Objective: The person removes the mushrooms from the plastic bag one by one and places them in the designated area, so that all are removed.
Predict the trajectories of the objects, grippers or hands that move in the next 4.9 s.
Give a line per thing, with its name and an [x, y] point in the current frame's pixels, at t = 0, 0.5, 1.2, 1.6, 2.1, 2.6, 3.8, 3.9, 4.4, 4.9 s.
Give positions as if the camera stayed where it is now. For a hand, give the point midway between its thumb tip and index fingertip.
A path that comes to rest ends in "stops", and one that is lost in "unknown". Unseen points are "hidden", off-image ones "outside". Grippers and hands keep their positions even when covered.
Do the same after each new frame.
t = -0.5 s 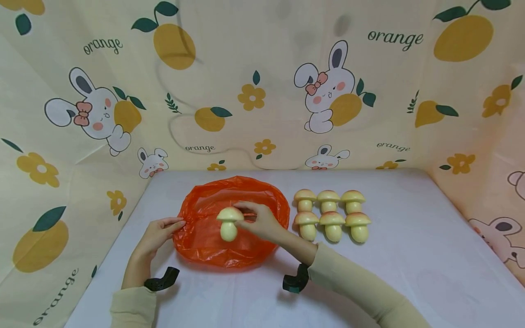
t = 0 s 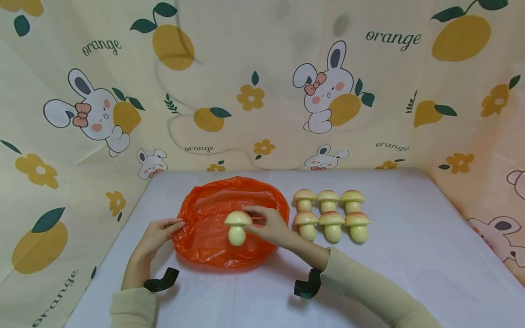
cream toy mushroom: [238, 226] [247, 232] [261, 234] [267, 237] [276, 242] [283, 248] [298, 257] [299, 258] [306, 257] [310, 256]
right hand: [248, 218] [256, 223] [271, 226] [276, 228] [284, 233] [293, 239] [307, 248] [308, 248] [314, 248] [320, 248]

